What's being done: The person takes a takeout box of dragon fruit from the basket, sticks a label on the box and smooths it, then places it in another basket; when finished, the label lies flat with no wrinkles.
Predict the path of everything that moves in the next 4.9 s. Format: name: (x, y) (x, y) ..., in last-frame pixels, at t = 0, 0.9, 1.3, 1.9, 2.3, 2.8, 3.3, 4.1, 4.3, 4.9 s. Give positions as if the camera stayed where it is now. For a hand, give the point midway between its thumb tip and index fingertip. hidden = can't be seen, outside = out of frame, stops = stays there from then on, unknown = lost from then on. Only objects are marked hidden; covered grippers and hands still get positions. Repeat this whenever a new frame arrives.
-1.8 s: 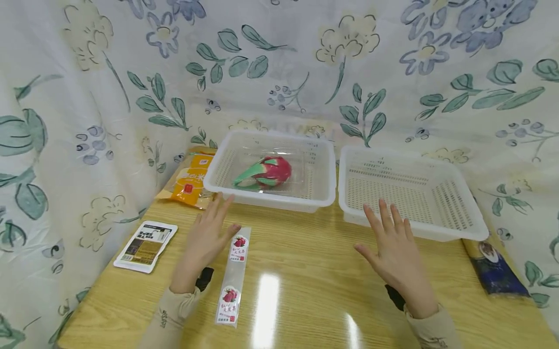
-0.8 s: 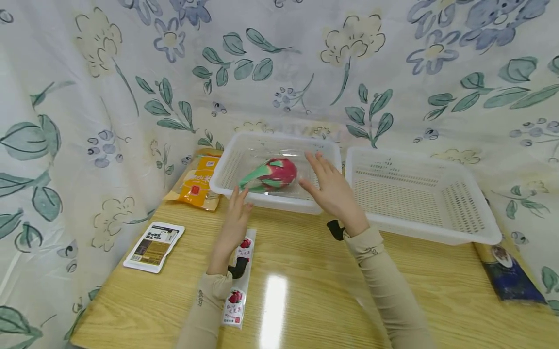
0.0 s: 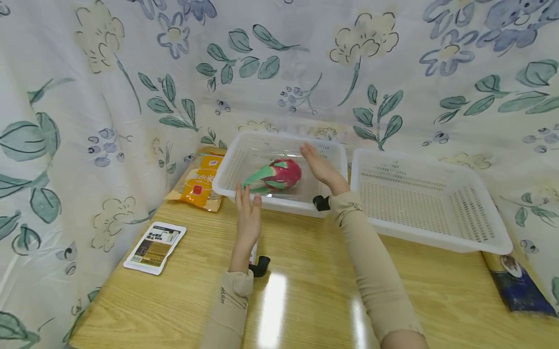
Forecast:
clear plastic takeout box with dragon fruit: (281, 174) (281, 174) (279, 173) (279, 173) (278, 170) (287, 163) (308, 171) (340, 208) (342, 224) (336, 267)
right hand: (298, 143) (303, 150) (299, 165) (302, 167) (303, 164) (316, 152) (342, 159) (386, 204) (388, 222) (381, 263)

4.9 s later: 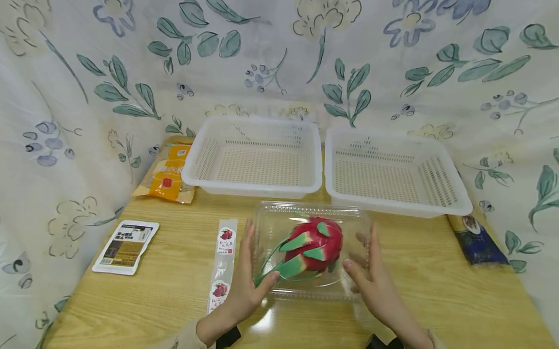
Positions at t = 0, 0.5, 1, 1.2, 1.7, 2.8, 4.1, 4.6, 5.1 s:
clear plastic takeout box with dragon fruit: (310, 249) (309, 259) (309, 257) (309, 256) (308, 262) (299, 264) stops
label backing strip: (223, 269) (223, 269) (223, 269) (223, 269) (223, 269) (223, 269) (219, 273) (206, 264) (234, 284)
dragon fruit label sticker: (226, 240) (226, 240) (226, 240) (226, 240) (226, 240) (226, 240) (224, 250) (212, 238) (243, 257)
left hand: (261, 249) (265, 253) (266, 250) (266, 250) (261, 251) (222, 254) (218, 259) (211, 251) (241, 270)
right hand: (353, 240) (347, 251) (343, 253) (343, 253) (345, 253) (347, 260) (349, 264) (343, 244) (258, 244)

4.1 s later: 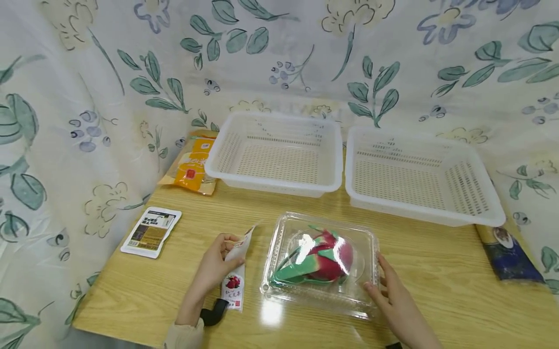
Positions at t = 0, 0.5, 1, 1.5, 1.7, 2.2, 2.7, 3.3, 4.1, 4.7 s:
label backing strip: (238, 264) (228, 254) (255, 274) (260, 271) (260, 270) (265, 268) (260, 268) (241, 261) (240, 254) (239, 250)
dragon fruit label sticker: (242, 242) (232, 230) (262, 250) (266, 251) (265, 249) (273, 247) (268, 248) (293, 224) (308, 227) (313, 236)
left hand: (236, 250) (231, 242) (259, 263) (266, 260) (265, 260) (268, 263) (258, 255) (239, 244) (237, 244) (257, 234)
right hand: (366, 266) (362, 246) (277, 239) (264, 257) (264, 253) (270, 240) (273, 229) (306, 214) (319, 217) (318, 218)

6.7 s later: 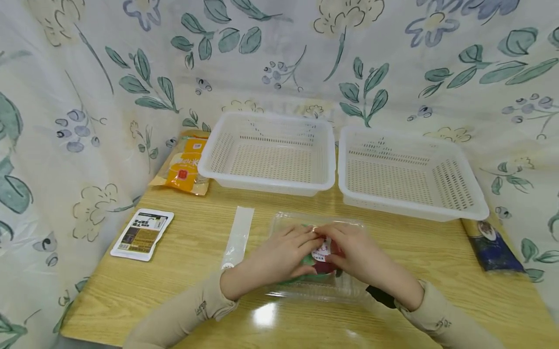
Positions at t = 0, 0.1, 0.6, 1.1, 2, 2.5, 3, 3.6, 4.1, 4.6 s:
clear plastic takeout box with dragon fruit: (318, 256) (318, 256) (318, 256) (318, 256) (318, 257) (325, 259) (357, 235) (412, 201) (425, 179) (414, 162)
dragon fruit label sticker: (321, 248) (321, 246) (319, 243) (319, 243) (320, 249) (325, 248) (357, 223) (409, 191) (424, 164) (416, 145)
left hand: (315, 257) (313, 260) (306, 271) (301, 251) (285, 250) (291, 251) (318, 230) (367, 200) (372, 165) (360, 177)
right hand: (315, 243) (315, 249) (315, 248) (324, 245) (357, 260) (365, 256) (405, 234) (462, 199) (473, 171) (461, 151)

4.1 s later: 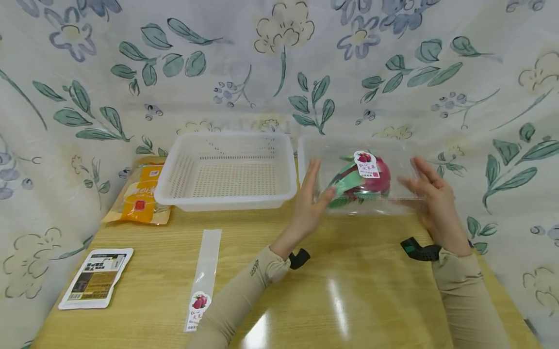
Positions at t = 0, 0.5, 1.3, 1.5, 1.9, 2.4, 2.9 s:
clear plastic takeout box with dragon fruit: (367, 178) (361, 163) (353, 170) (351, 171) (353, 173) stops
dragon fruit label sticker: (367, 165) (362, 147) (349, 158) (349, 159) (353, 162) (356, 166) (357, 165)
left hand: (320, 172) (314, 183) (316, 199) stops
right hand: (408, 166) (398, 148) (380, 157) (379, 158) (380, 161) (377, 168) (379, 168)

